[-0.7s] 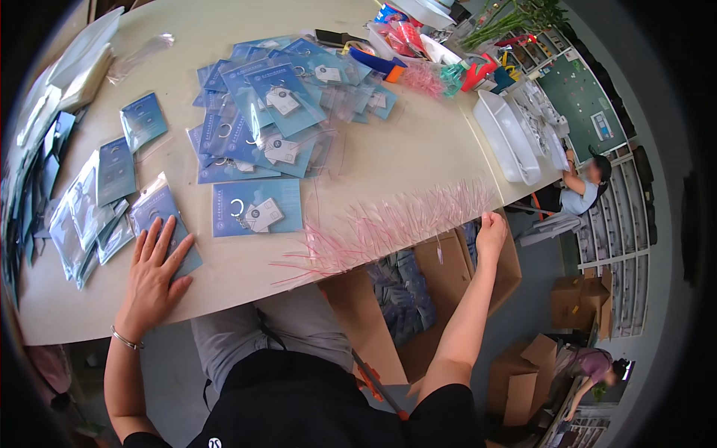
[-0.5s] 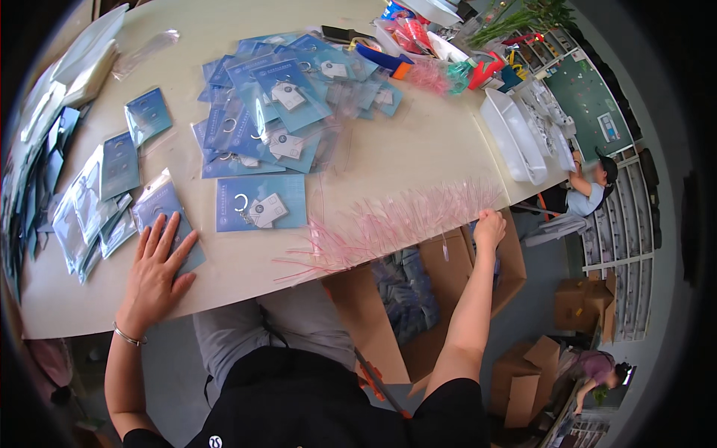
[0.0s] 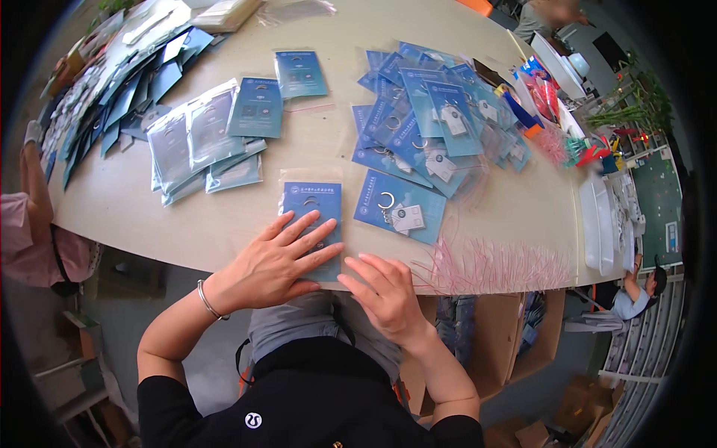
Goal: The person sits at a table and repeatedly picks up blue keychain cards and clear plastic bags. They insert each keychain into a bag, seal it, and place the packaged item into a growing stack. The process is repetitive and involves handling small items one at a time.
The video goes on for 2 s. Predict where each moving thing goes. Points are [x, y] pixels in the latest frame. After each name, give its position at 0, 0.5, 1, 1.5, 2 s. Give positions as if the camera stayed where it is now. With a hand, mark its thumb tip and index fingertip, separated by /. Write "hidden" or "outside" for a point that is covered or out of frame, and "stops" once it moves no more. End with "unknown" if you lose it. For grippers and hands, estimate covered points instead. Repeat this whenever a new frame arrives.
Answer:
blue keychain card in clear plastic bag: [311, 227] [313, 232] [313, 233] [308, 226] [300, 93]
left hand: [317, 288]/[336, 243] [284, 293]/[280, 280] [282, 282]/[275, 278] [309, 295]/[330, 274] [250, 157]/[261, 131]
right hand: [362, 293]/[352, 277] [346, 280]/[352, 276] [343, 276]/[354, 274] [345, 254]/[354, 244] [281, 166]/[307, 129]

